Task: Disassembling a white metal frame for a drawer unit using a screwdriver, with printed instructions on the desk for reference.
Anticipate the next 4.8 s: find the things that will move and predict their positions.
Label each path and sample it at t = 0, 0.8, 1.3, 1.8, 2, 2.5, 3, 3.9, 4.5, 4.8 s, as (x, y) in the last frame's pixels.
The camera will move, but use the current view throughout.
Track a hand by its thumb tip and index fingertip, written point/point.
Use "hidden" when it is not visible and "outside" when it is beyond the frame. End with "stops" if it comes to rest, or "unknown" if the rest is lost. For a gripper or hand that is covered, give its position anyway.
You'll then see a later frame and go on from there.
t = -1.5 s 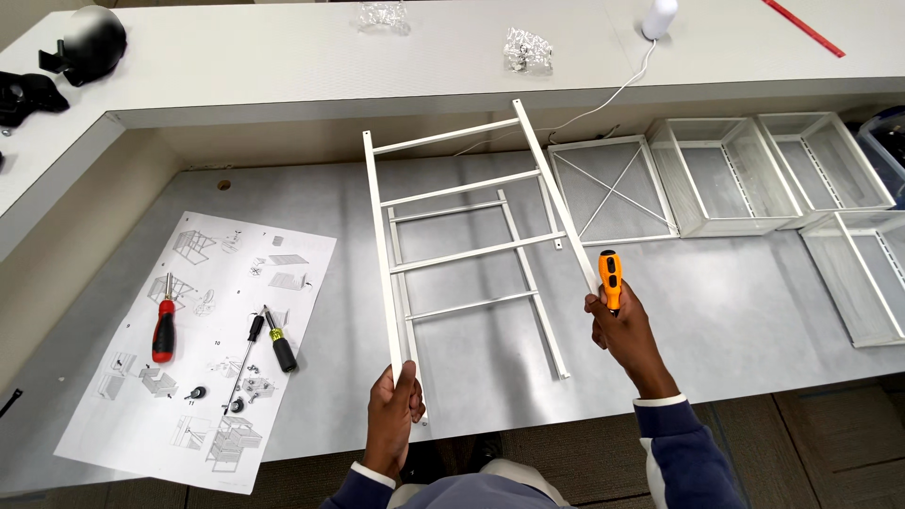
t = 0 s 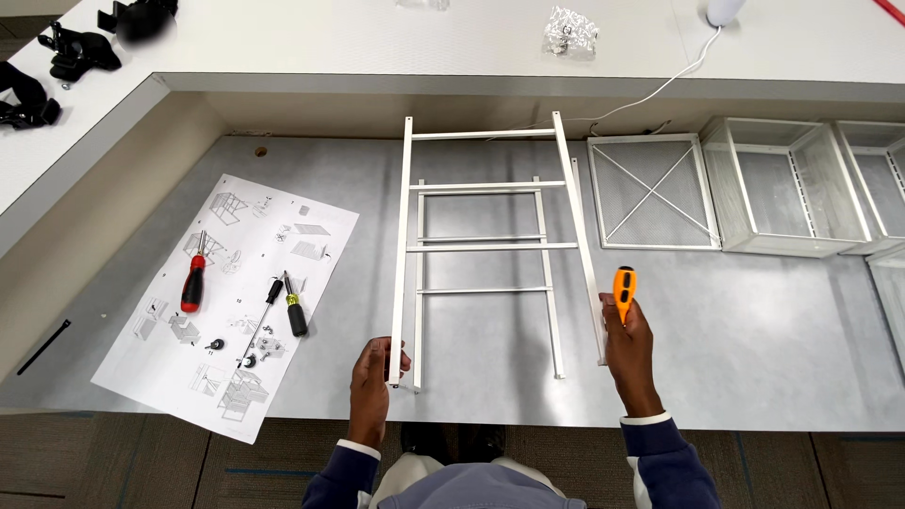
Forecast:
orange-handled screwdriver: (624, 297) (439, 439) (410, 455) (393, 448) (395, 447) (396, 447) (396, 448) (400, 446) (387, 440) (393, 438)
left hand: (375, 341)/(401, 347) (427, 420)/(428, 426) (399, 466)/(415, 454) (385, 466)/(398, 464) (387, 465)/(400, 463) (388, 463)/(401, 462) (388, 464)/(400, 462) (391, 464)/(405, 460) (388, 451)/(388, 460) (392, 446)/(397, 457)
right hand: (613, 298)/(603, 301) (449, 423)/(441, 427) (424, 431)/(401, 391) (414, 370)/(407, 347) (409, 371)/(403, 349) (406, 372)/(401, 354) (406, 371)/(399, 356) (401, 361)/(397, 361) (392, 354)/(396, 360) (392, 353)/(394, 357)

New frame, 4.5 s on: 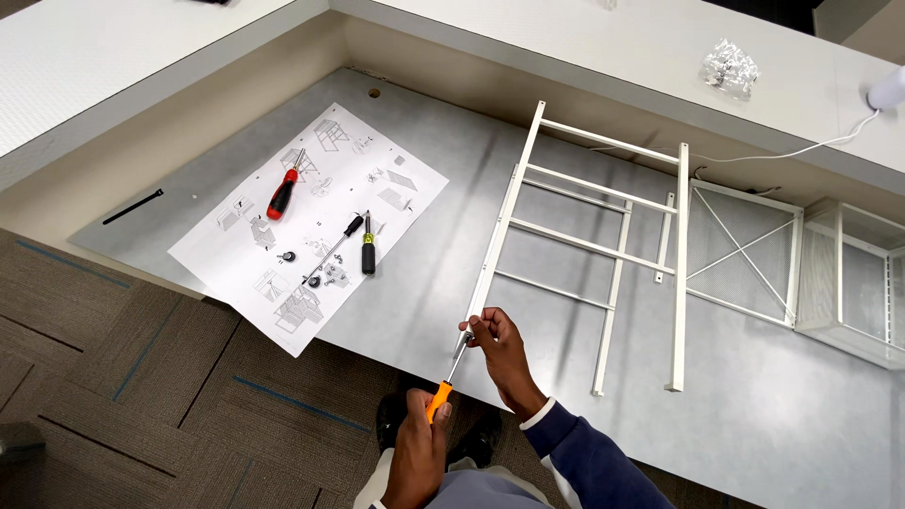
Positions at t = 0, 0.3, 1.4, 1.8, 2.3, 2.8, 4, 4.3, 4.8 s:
orange-handled screwdriver: (443, 394) (446, 395) (446, 384) (440, 374) (437, 365) (444, 367) (447, 356) (451, 367) (454, 368)
white ladder-like side frame: (594, 242) (594, 241) (593, 237) (593, 232) (599, 230) (603, 229) (608, 230) (613, 228) (618, 230)
left hand: (444, 404)/(437, 413) (446, 402)/(443, 414) (441, 379)/(450, 402) (448, 379)/(443, 388) (440, 360)/(443, 378) (441, 350)/(447, 382) (460, 350)/(447, 360) (456, 346)/(459, 356) (459, 342)/(462, 347)
right hand: (472, 316)/(472, 324) (472, 316)/(470, 321) (468, 308)/(470, 301) (469, 271)/(469, 279) (473, 265)/(476, 273) (476, 262)/(476, 270) (481, 254)/(481, 263) (485, 256)/(486, 265) (489, 255)/(488, 264)

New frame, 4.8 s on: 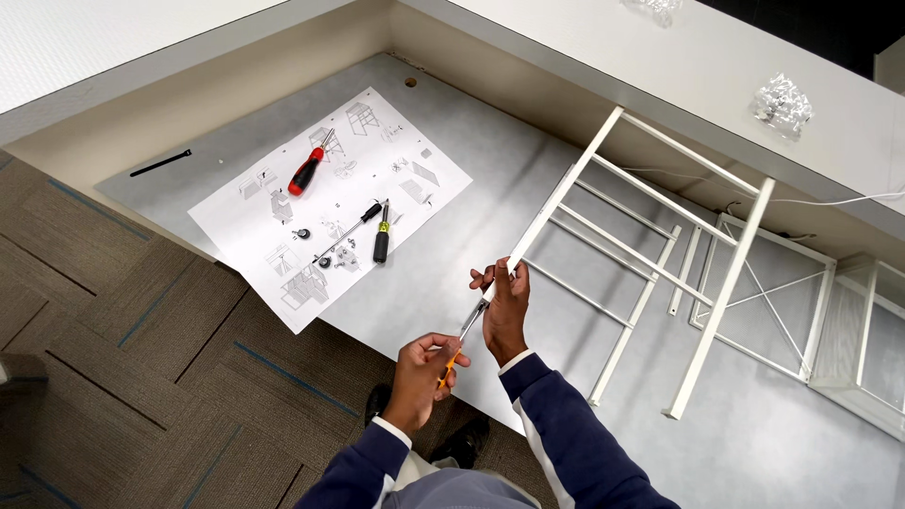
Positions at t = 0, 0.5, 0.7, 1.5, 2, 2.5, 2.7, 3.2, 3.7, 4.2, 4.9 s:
left hand: (458, 341)/(460, 346) (465, 361)/(460, 348) (466, 355)/(460, 347) (458, 358)/(452, 351) (460, 359)/(452, 352) (455, 352)/(461, 357) (462, 361)/(452, 360) (459, 364)/(443, 368) (472, 368)/(452, 363) (448, 350)/(470, 370) (438, 349)/(460, 368)

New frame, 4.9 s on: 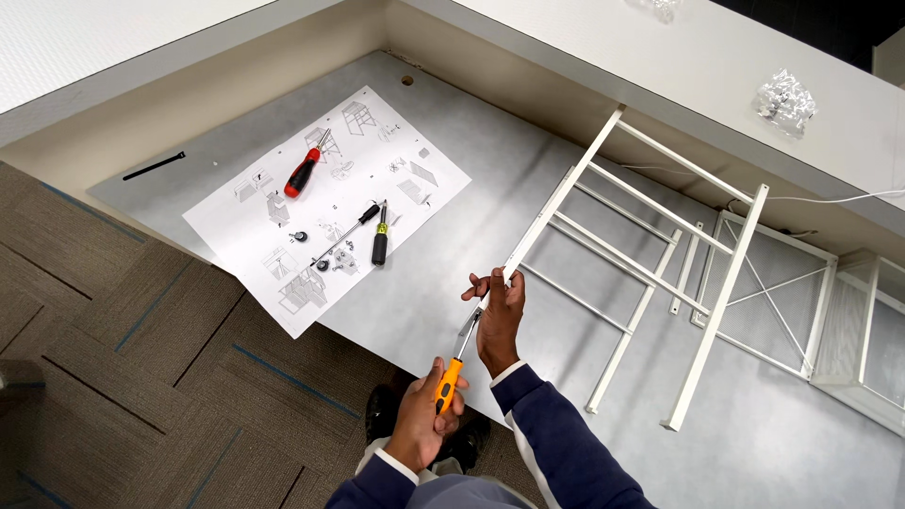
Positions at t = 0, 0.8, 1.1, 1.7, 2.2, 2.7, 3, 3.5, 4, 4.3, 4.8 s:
left hand: (440, 357)/(462, 376) (448, 368)/(431, 366) (426, 351)/(447, 359) (443, 375)/(444, 378) (445, 378)/(443, 386) (445, 380)/(429, 374) (430, 368)/(444, 393) (438, 368)/(441, 376) (458, 373)/(441, 355) (444, 369)/(450, 363) (457, 350)/(468, 345)

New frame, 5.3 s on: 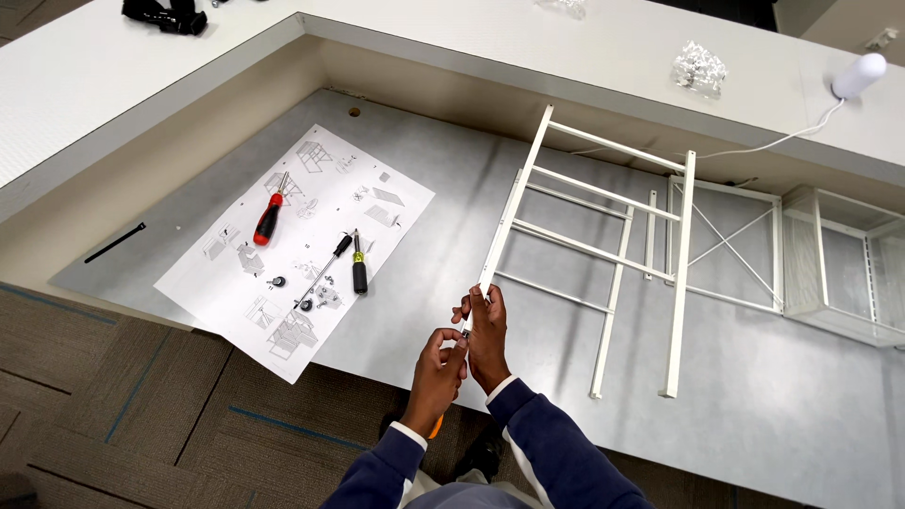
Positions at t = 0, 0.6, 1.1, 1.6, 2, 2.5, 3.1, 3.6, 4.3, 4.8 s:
orange-handled screwdriver: (438, 418) (443, 408) (399, 422) hidden hidden hidden (421, 391) (442, 383) hidden hidden
left hand: (464, 343)/(466, 346) (468, 337)/(472, 346) (422, 350)/(431, 356) (340, 306)/(339, 311) (330, 292)/(329, 296) (413, 339)/(415, 333) (481, 330)/(479, 332) (486, 331)/(460, 339) (465, 345)/(432, 344) (452, 336)/(435, 350)
right hand: (475, 287)/(476, 301) (476, 286)/(473, 297) (474, 286)/(473, 297) (483, 288)/(478, 293) (482, 295)/(477, 299) (481, 291)/(475, 294) (492, 310)/(491, 305) (664, 335)/(659, 338) (653, 328)/(654, 349) (659, 335)/(654, 353)

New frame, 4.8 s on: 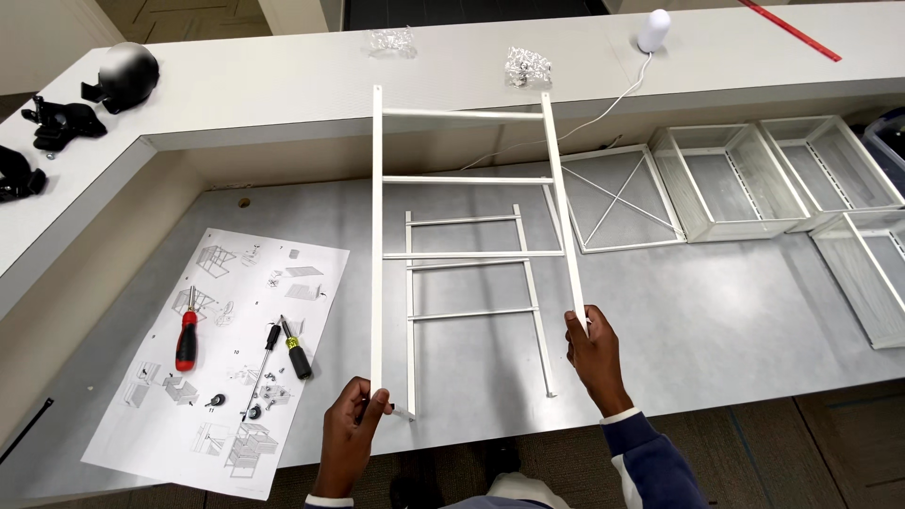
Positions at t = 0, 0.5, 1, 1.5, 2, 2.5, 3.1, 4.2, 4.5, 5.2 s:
orange-handled screwdriver: hidden hidden (499, 496) (522, 478) (485, 487) hidden hidden (464, 454) (448, 427) (419, 464)
white ladder-like side frame: (474, 246) (568, 237) (728, 319) (757, 306) (708, 342) (744, 334) (754, 319) (727, 324) (724, 316) (719, 309)
left hand: (384, 391)/(374, 411) (444, 447)/(446, 456) outside outside/(623, 506) (553, 440)/(537, 448) (540, 424)/(531, 434) (527, 414)/(522, 420) (470, 421)/(476, 436) (453, 413)/(461, 428) (438, 455)/(433, 473)
right hand: (568, 310)/(572, 328) (621, 344)/(613, 360) (707, 389)/(678, 341) (692, 402)/(728, 366) (742, 400)/(752, 377) (786, 383)/(794, 370) (785, 360)/(797, 352) (695, 387)/(717, 390) (697, 387)/(719, 395) (681, 366)/(709, 366)

